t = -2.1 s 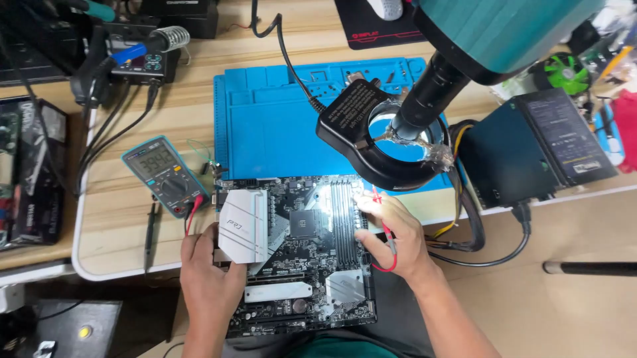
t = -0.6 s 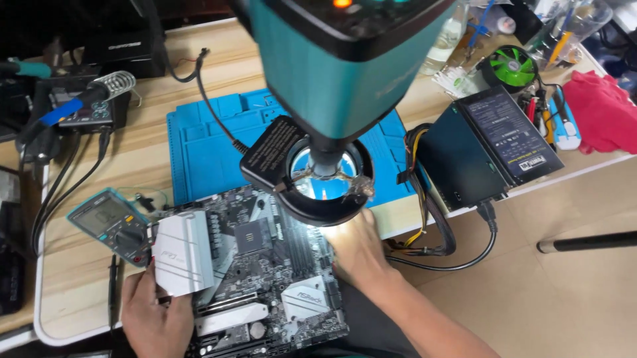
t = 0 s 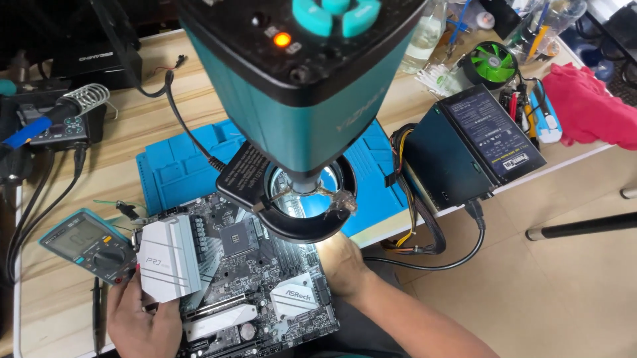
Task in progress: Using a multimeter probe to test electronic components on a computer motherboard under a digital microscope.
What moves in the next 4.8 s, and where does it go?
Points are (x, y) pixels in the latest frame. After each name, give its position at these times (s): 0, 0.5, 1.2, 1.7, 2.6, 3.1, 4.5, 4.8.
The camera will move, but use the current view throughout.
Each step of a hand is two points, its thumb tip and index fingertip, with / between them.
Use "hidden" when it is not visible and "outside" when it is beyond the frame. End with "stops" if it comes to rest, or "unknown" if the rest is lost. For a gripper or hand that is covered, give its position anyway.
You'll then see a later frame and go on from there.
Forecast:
black motherboard with silver heatsinks: (239, 273) (247, 270) (264, 257) (257, 251) (247, 251) (246, 249) (240, 250) (240, 252)
red multimeter probe: hidden (363, 254) (362, 258) (379, 246) (369, 247) (377, 251) (350, 214) (349, 216)
left hand: (169, 278)/(143, 263) (177, 279)/(149, 262) (200, 258)/(175, 241) (207, 253)/(173, 237) (192, 256)/(160, 238) (191, 258)/(157, 240) (187, 261)/(148, 249) (188, 264)/(149, 248)
right hand: (333, 250)/(329, 243) (365, 238)/(363, 251) (359, 249)/(363, 262) (385, 235)/(377, 248) (366, 241)/(371, 254) (356, 247)/(358, 249) (320, 212)/(317, 207) (322, 210)/(315, 201)

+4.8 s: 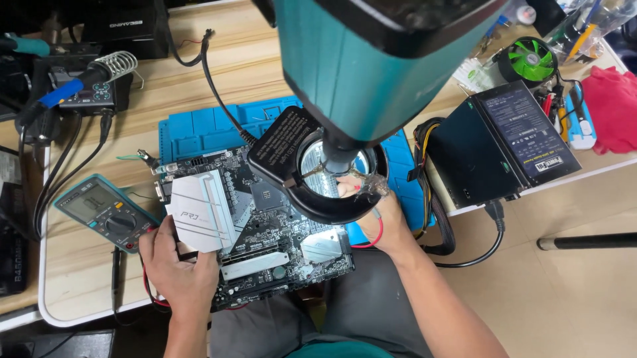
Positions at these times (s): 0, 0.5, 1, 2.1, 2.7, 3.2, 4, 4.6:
red multimeter probe: (367, 199) (367, 201) (366, 200) (367, 199) (367, 197) (357, 181) hidden hidden
left hand: (206, 232)/(171, 213) (208, 231)/(182, 211) (210, 232)/(176, 214) (210, 224)/(178, 214) (211, 224)/(180, 214) (214, 220)/(181, 212) (214, 220)/(185, 210) (219, 225)/(187, 209)
right hand: (342, 191)/(335, 182) (340, 192)/(328, 190) (341, 194)/(332, 184) (340, 203)/(340, 171) (331, 210)/(336, 169) (320, 222)/(323, 174) (326, 222)/(333, 177) (326, 216)/(332, 185)

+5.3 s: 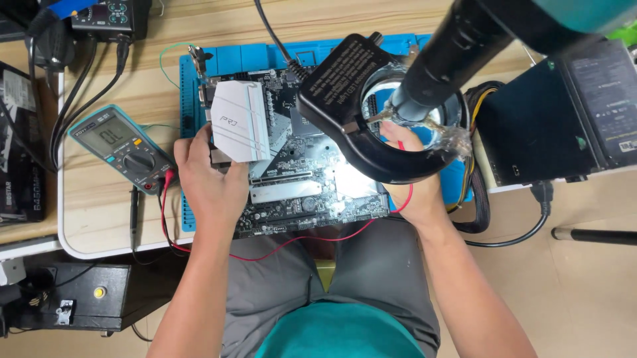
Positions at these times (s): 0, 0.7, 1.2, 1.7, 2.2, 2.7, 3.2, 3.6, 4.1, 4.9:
black motherboard with silver heatsinks: (297, 151) (295, 134) (288, 133) (290, 135) (290, 135) (290, 135) (291, 135) (292, 132) (289, 129) (286, 129)
red multimeter probe: (402, 149) (412, 167) (407, 193) (384, 204) (383, 197) stops
left hand: (240, 151)/(210, 126) (240, 128)/(208, 110) (239, 128)/(207, 111) (239, 133)/(207, 113) (238, 132)/(206, 113) (240, 134)/(207, 114) stops
right hand: (361, 156)/(368, 133) (396, 144)/(384, 139) (381, 178)/(376, 174) (362, 193)/(359, 190) (363, 188)/(363, 187) (367, 189)/(367, 187) (364, 186)/(368, 190) (365, 180)/(367, 189) stops

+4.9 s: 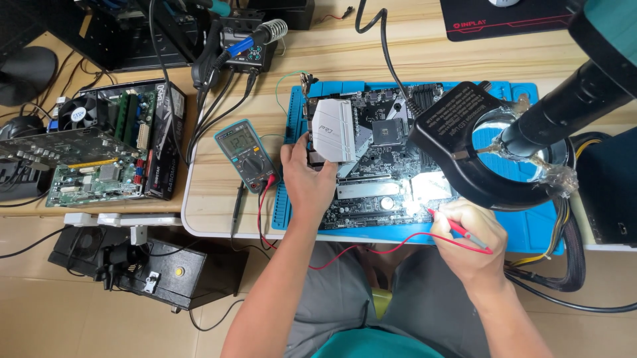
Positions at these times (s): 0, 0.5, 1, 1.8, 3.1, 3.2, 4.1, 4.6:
black motherboard with silver heatsinks: (372, 155) (372, 155) (373, 156) (374, 156) (377, 158) (377, 157) (369, 168) (362, 175)
red multimeter probe: (459, 229) (459, 229) (459, 229) (460, 230) (489, 241) (486, 241) (471, 241) (469, 236)
right hand: (442, 210)/(441, 220) (443, 210)/(441, 219) (441, 210)/(441, 220) (442, 210)/(443, 221) (470, 215)/(476, 203) (468, 217)/(473, 205) (459, 215)/(455, 222) (469, 223)/(461, 224)

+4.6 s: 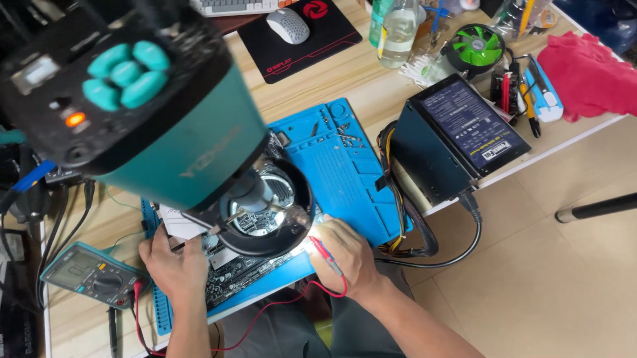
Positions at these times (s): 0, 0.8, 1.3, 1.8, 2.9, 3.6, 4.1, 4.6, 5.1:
black motherboard with silver heatsinks: (239, 229) (236, 220) stops
red multimeter probe: (324, 254) (330, 254) (329, 253) (328, 254) (330, 253) (329, 255) (329, 255) (329, 243) (328, 212)
left hand: (192, 232)/(168, 220) (188, 235)/(173, 223) (189, 235)/(168, 223) (191, 235)/(165, 222) (186, 243)/(162, 220) (196, 236)/(180, 224) (198, 233)/(180, 223) (194, 232)/(178, 226) (191, 231)/(181, 229)
right hand: (319, 242)/(315, 245) (322, 244)/(316, 249) (327, 243)/(317, 248) (324, 244)/(316, 249) (326, 242)/(314, 246) (329, 241)/(323, 253) (325, 244)/(317, 250) (321, 238)/(313, 238) (317, 223)/(311, 220)

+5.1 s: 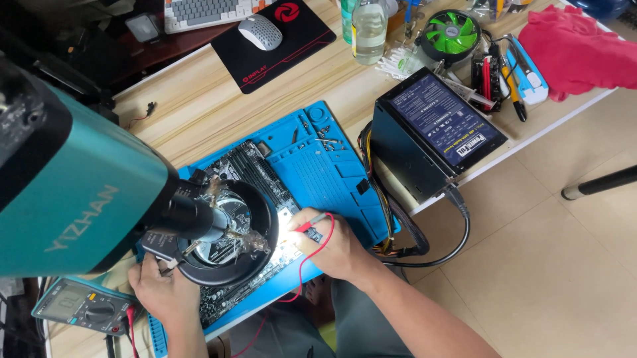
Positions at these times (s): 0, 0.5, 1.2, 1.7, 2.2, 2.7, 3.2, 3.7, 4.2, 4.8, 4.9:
black motherboard with silver heatsinks: (225, 234) (224, 235) (205, 236) (200, 233) (198, 235) (201, 234) (213, 235) (219, 236) stops
red multimeter probe: (310, 224) (325, 225) (342, 218) (343, 212) (341, 213) (342, 213) (338, 217) (323, 234) (317, 257) (312, 254) (310, 242)
left hand: (178, 254)/(168, 252) (181, 257)/(148, 248) (162, 258)/(125, 259) (163, 264)/(119, 264) (165, 264)/(118, 264) (165, 260)/(123, 261) (172, 259)/(133, 255) (175, 254)/(139, 250) (178, 253)/(146, 248) stops
right hand: (299, 236)/(294, 233) (306, 236)/(307, 238) (311, 221)/(304, 225) (312, 224)/(303, 231) (306, 233)/(302, 240) (302, 234)/(302, 242) (297, 233)/(300, 244) (294, 228)/(297, 244) (301, 238)/(303, 252) (312, 241)/(299, 247) (302, 241)/(295, 237)

